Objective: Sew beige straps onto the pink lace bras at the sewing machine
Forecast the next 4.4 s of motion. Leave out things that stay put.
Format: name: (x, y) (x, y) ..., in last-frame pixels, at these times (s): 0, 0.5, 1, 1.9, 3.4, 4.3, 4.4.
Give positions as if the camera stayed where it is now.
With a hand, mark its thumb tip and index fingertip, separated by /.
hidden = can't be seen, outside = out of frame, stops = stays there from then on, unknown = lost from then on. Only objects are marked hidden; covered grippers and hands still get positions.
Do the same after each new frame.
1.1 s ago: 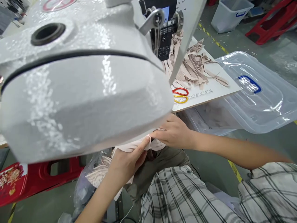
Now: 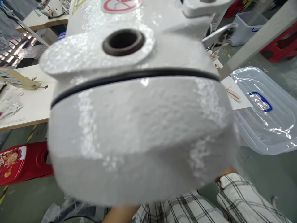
pink lace bra: hidden hidden (178, 146) (152, 149) (154, 155) (161, 151) (162, 152)
left hand: (152, 151)/(150, 133) (153, 151)/(151, 133) (157, 151)/(154, 133) (164, 159)/(149, 146) (147, 161)/(149, 168) (149, 157)/(150, 162) (150, 159)/(150, 165)

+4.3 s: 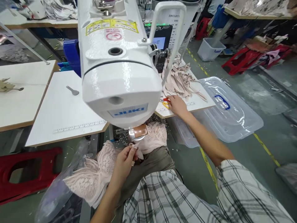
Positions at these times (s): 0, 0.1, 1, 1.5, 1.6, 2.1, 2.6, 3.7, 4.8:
pink lace bra: (148, 141) (148, 142) (137, 145) (134, 147) (134, 148) (133, 146) (134, 147) (143, 155) (128, 148)
red and yellow scissors: (166, 102) (167, 104) (151, 156) (153, 160) (151, 161) (142, 158) (166, 130) (175, 98) (175, 98)
left hand: (138, 146)/(138, 153) (138, 147)/(138, 155) (135, 150)/(136, 157) (127, 151)/(128, 158) (126, 150)/(128, 157) (127, 150)/(130, 157) (124, 147)/(128, 153) (156, 210)/(135, 152) (143, 147)/(140, 138)
right hand: (169, 104)/(166, 100) (168, 102)/(167, 99) (154, 161)/(151, 153) (160, 166)/(154, 155) (158, 168)/(151, 155) (147, 161)/(142, 153) (165, 130)/(164, 125) (148, 142)/(147, 147) unknown

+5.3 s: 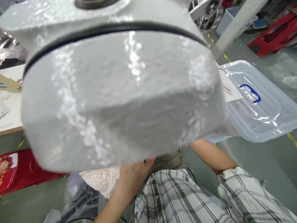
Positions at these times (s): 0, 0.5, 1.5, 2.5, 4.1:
pink lace bra: (141, 150) (146, 146) (149, 141) (178, 154) (173, 131)
left hand: (149, 153)/(145, 137) (149, 152)/(144, 134) (153, 152)/(147, 133) (165, 176)/(169, 161) (140, 148)/(142, 139)

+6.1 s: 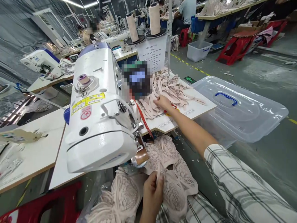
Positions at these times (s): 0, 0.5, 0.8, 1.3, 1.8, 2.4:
pink lace bra: (175, 185) (173, 178) (163, 182) (162, 190) (162, 195) (178, 193)
beige strap: hidden hidden (157, 97) (154, 164) (157, 158) (174, 170)
left hand: (162, 174)/(164, 182) (161, 173)/(161, 165) (154, 175)/(159, 169) (155, 176)/(155, 166) (156, 171)/(171, 178) (178, 180)/(173, 189)
right hand: (154, 102)/(156, 102) (146, 98)/(147, 100) (156, 96)/(154, 99) (153, 158)/(156, 147) (154, 157)/(160, 151) (165, 138)/(168, 140)

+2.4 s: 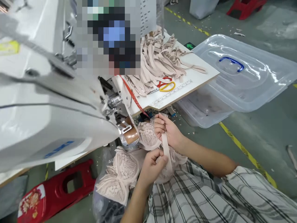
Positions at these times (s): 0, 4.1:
pink lace bra: (168, 166) (138, 155)
left hand: (169, 154)/(164, 162) (126, 145)/(131, 140)

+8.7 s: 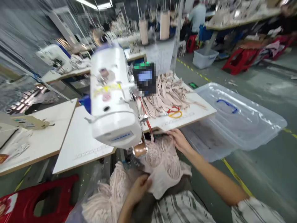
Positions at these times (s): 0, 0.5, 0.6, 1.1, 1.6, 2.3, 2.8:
pink lace bra: (167, 168) (160, 167) (158, 167) (149, 178) (148, 179) (149, 180) (167, 156)
beige strap: (160, 132) (174, 151) (179, 157) (150, 172) (149, 172) hidden hidden
left hand: (155, 178)/(151, 183) (123, 165)/(124, 163) (130, 164)/(132, 161) (143, 173)/(146, 176) (143, 175)/(145, 181) (139, 177)/(143, 178) unknown

